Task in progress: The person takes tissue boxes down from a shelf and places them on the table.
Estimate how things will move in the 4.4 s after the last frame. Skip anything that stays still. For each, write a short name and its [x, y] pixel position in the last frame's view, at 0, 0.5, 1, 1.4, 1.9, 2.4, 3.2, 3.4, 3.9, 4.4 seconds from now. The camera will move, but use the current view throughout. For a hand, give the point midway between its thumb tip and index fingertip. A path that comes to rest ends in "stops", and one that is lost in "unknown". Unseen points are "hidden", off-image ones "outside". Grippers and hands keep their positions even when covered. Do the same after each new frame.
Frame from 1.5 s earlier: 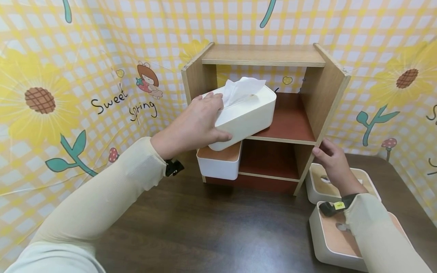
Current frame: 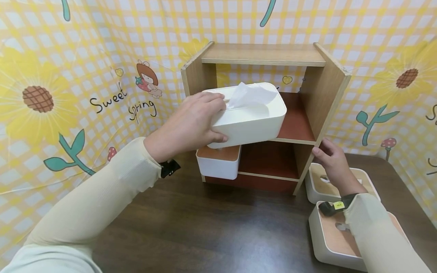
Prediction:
white tissue box with white lid: [242, 115] [243, 118] [244, 119] [245, 123] [242, 125] [241, 126] [240, 129] [240, 130] [240, 135] [240, 144]
left hand: [216, 130] [216, 131] [216, 132] [216, 135] [214, 135] [212, 138] [209, 143] [210, 143] [209, 146] [208, 155]

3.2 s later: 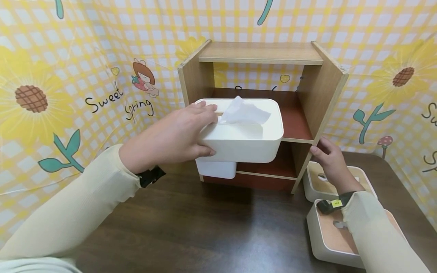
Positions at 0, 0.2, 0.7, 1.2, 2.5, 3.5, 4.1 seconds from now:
white tissue box with white lid: [238, 129] [238, 130] [238, 134] [238, 143] [238, 156] [237, 168] [238, 176]
left hand: [206, 142] [207, 142] [207, 146] [206, 155] [206, 167] [205, 178] [206, 185]

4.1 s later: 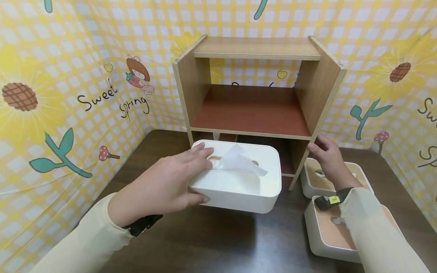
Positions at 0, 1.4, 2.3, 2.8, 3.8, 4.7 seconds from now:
white tissue box with white lid: [235, 174] [240, 194] [239, 202] [240, 204] [249, 211] [258, 218]
left hand: [202, 184] [209, 202] [210, 210] [212, 211] [221, 217] [230, 223]

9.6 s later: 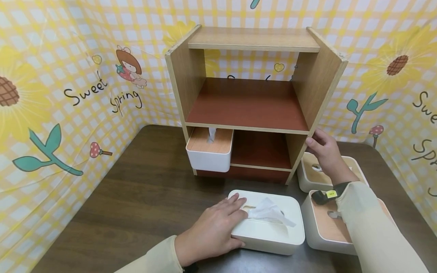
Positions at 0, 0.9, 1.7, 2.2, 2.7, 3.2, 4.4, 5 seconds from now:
left hand: [238, 229] [238, 230] [238, 230] [238, 230] [239, 228] [239, 222] [225, 191] [223, 182]

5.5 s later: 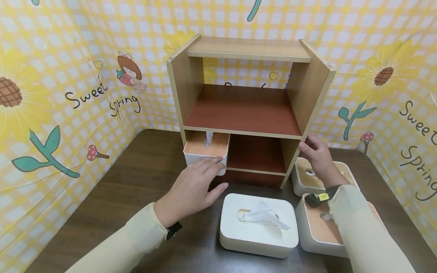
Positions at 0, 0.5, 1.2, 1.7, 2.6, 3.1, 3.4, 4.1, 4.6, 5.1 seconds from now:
left hand: [218, 176] [215, 167] [211, 161] [210, 158] [210, 154] [213, 153] [215, 153] [214, 152] [214, 153] [213, 149]

